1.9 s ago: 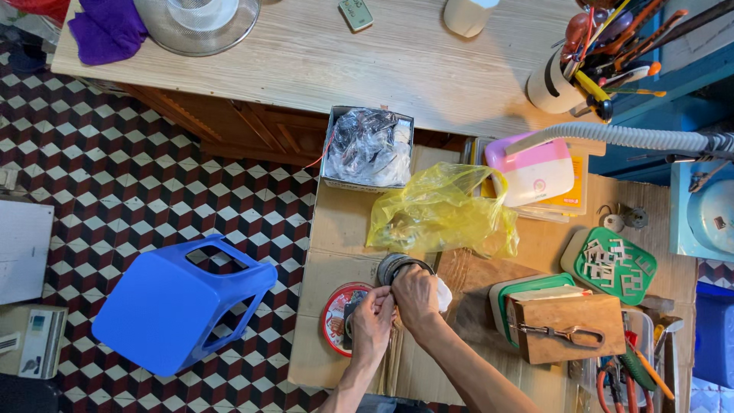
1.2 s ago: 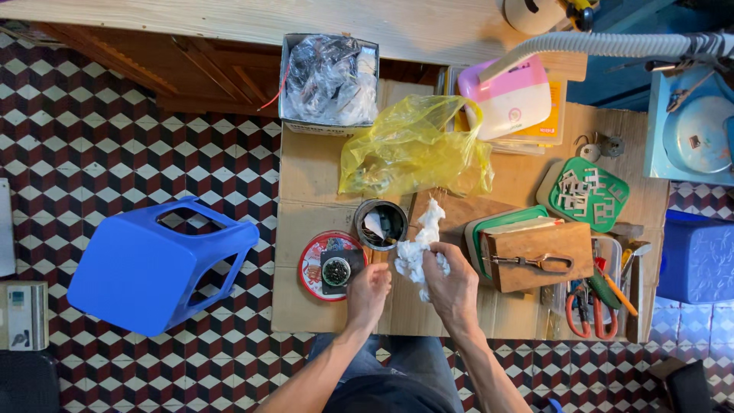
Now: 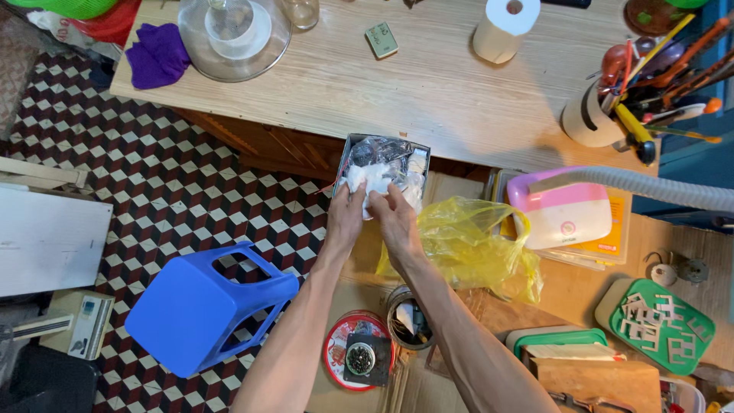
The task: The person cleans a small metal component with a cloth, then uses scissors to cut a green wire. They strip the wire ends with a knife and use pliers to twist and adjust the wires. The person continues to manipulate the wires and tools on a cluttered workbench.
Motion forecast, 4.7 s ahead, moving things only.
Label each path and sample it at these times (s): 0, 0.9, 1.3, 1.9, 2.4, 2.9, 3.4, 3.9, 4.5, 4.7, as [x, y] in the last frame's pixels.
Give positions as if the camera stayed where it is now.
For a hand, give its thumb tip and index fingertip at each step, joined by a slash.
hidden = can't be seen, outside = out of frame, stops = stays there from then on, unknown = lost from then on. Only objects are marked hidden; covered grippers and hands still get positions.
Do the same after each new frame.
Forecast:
crumpled white cloth: [369, 184] [356, 193] [359, 193] [343, 186] [356, 200] [364, 198] stops
small curled grey-green strip: hidden hidden hidden hidden hidden hidden hidden hidden [422, 338] [425, 363]
left hand: [363, 184]/[366, 182] [346, 214]/[342, 192] [352, 207]/[350, 199] [352, 209]/[358, 191] [352, 209]/[354, 208] [376, 238]/[376, 231] [414, 325]/[406, 316] [413, 314]/[409, 311] [406, 339]/[405, 346] [416, 358]/[417, 365]
right hand: [374, 195]/[378, 188] [362, 203]/[364, 196] [366, 202]/[371, 193] [383, 210]/[378, 200] [417, 236]/[412, 223] outside outside outside [466, 366]/[446, 354] [441, 361]/[432, 359]

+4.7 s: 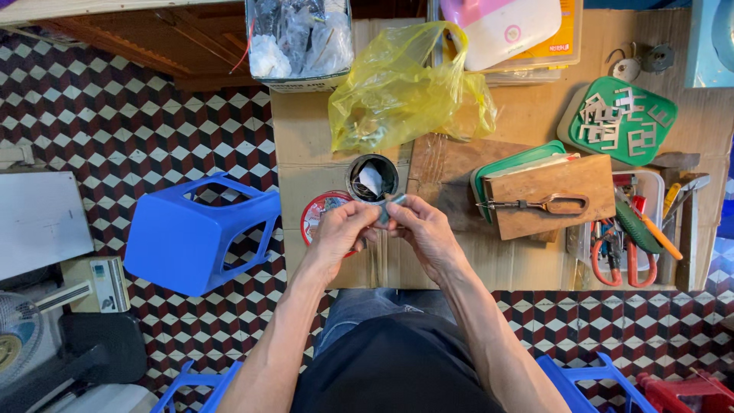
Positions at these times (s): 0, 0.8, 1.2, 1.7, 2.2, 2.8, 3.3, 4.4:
open tin can of small parts: [373, 179] [373, 179] [373, 179] [373, 179] [381, 183] [401, 167] [408, 168] [397, 161]
small curled grey-green strip: [384, 211] [415, 239] [403, 220] [401, 217] [417, 187] [435, 172] [424, 194] [414, 189]
dark green sheet strip: hidden hidden hidden hidden [364, 170] [387, 153] [398, 150] [385, 149]
left hand: [373, 209]/[378, 217] [367, 196]/[369, 191] [373, 179]/[371, 180] [370, 173]/[366, 170] [365, 176]/[360, 163] [381, 156]/[378, 146] [396, 154]/[392, 145] [379, 148]/[377, 142]
right hand: [397, 204]/[391, 206] [417, 234]/[417, 228] [398, 210]/[399, 210] [393, 203]/[397, 215] [406, 182]/[413, 187] [422, 164]/[428, 168] [430, 173]/[427, 177] [419, 169]/[416, 175]

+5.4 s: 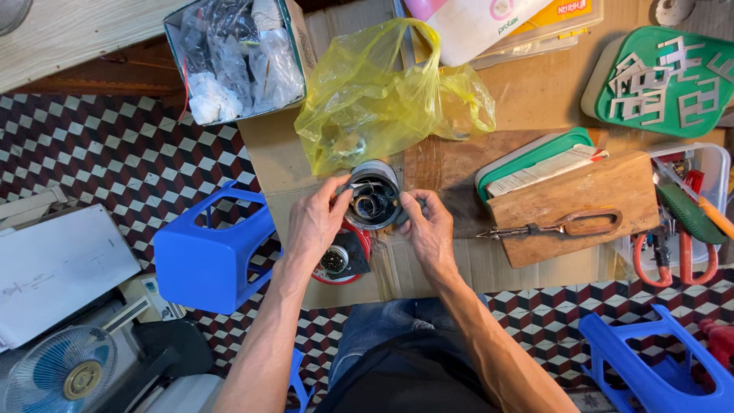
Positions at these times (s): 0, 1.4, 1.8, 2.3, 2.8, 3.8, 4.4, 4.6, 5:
small curled grey-green strip: [404, 217] hidden [622, 285] [630, 244] [638, 230] [627, 234] [622, 231] [617, 227] [617, 226]
dark green sheet strip: [345, 187] [617, 280] [615, 272] [618, 232] [622, 209] [614, 217] [611, 220] [612, 215] [611, 213]
left hand: [349, 194]/[346, 179] [587, 284]/[580, 271] [602, 290]/[594, 278] [600, 250]/[597, 227] [600, 216]/[589, 202] [600, 231]/[588, 213] [585, 221]/[600, 219] [600, 225]/[602, 214] [603, 230]/[599, 211]
right hand: [406, 198]/[404, 200] [660, 295]/[621, 277] [633, 274]/[614, 269] [641, 233]/[621, 223] [662, 215]/[624, 211] [653, 225]/[617, 211] [640, 225]/[610, 207] [635, 221]/[607, 206] [638, 218]/[608, 202]

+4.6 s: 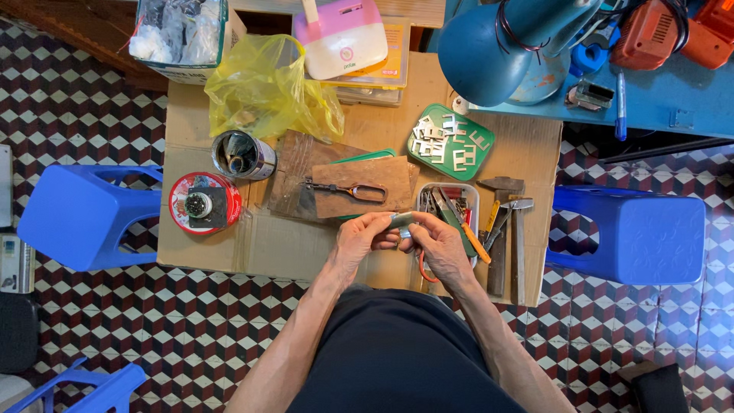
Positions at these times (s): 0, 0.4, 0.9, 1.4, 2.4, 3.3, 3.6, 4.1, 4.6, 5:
dark green sheet strip: [400, 220] [399, 218] [400, 218] [403, 217] [385, 207] [406, 206] [412, 197] [412, 185] [408, 185] [409, 197]
red-handled scissors: [427, 262] [427, 262] [427, 262] [427, 262] [427, 262] [473, 257] [495, 282] [479, 298] [453, 291] [434, 272]
left hand: [385, 217]/[396, 219] [387, 221]/[394, 217] [387, 220]/[394, 218] [384, 213]/[398, 218] [374, 208]/[375, 204] [391, 202]/[399, 198] [391, 195]/[402, 193] [395, 187]/[403, 184] [386, 187]/[390, 192] [388, 199]/[397, 197]
right hand: [412, 227]/[403, 218] [413, 224]/[404, 216] [415, 224]/[406, 217] [417, 226]/[409, 216] [524, 258]/[515, 253] [449, 283]/[457, 285] [469, 291]/[474, 319] [447, 304]/[458, 332] [428, 295]/[436, 309] [427, 291]/[434, 300]

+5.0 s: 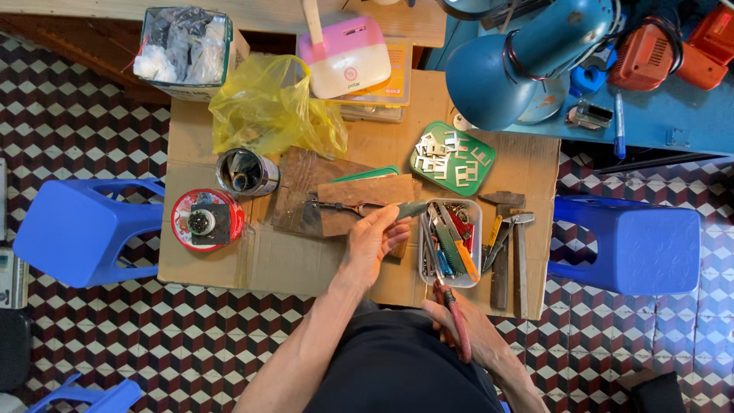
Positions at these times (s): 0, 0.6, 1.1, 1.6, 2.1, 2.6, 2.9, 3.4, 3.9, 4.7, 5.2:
dark green sheet strip: [411, 209] [404, 247] [405, 264] [404, 245] [404, 253] [392, 231] [392, 229] [387, 230] [385, 229] [407, 225] [414, 233]
red-handled scissors: [444, 294] [435, 229] [449, 251] [437, 228] [433, 228] [423, 216] [424, 213] [425, 204] [452, 244] [449, 305] [446, 305]
left hand: [390, 210]/[399, 209] [397, 234]/[399, 230] [395, 254]/[394, 243] [399, 238]/[390, 225] [398, 244]/[397, 245] [386, 233]/[386, 234] [384, 231]/[387, 233] [379, 229]/[381, 233] [380, 233]/[381, 237] [404, 231]/[406, 229] [410, 241]/[412, 239]
right hand: [429, 303]/[434, 312] [408, 247]/[415, 242] [413, 256]/[422, 251] [408, 233]/[417, 220] [403, 229]/[413, 218] [398, 215]/[409, 210] [396, 213]/[407, 206] [397, 214]/[407, 204] [421, 249]/[430, 250] [443, 314]/[448, 323] [436, 316]/[445, 325]

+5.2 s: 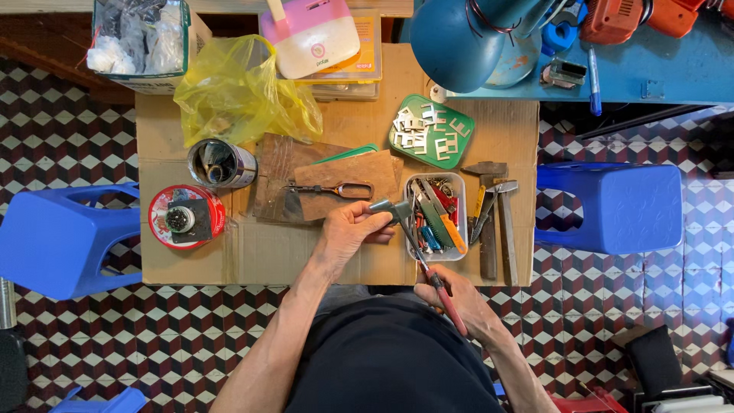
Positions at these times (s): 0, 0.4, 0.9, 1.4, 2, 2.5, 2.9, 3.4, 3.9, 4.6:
dark green sheet strip: [391, 210] [390, 208] [389, 211] [369, 212] [286, 203] [266, 187] [250, 175] [232, 160] [367, 135] hidden
red-handled scissors: [432, 279] [429, 276] [429, 278] [406, 282] [332, 265] [345, 279] [352, 272] [434, 275] [439, 235] [448, 215]
left hand: [384, 217]/[386, 214] [383, 215]/[383, 215] [383, 215]/[383, 215] [356, 209]/[359, 205] [267, 209]/[267, 203] [221, 182]/[195, 152] [213, 187]/[228, 148] [222, 172]/[228, 150] [235, 168]/[226, 148] [386, 141]/[389, 135]
right hand: [418, 288]/[429, 296] [416, 289]/[425, 296] [413, 289]/[423, 295] [392, 294]/[403, 288] [329, 285]/[353, 276] [343, 301]/[374, 291] [351, 291]/[372, 280] [421, 286]/[442, 282] [431, 250]/[457, 235] [403, 151]/[397, 149]

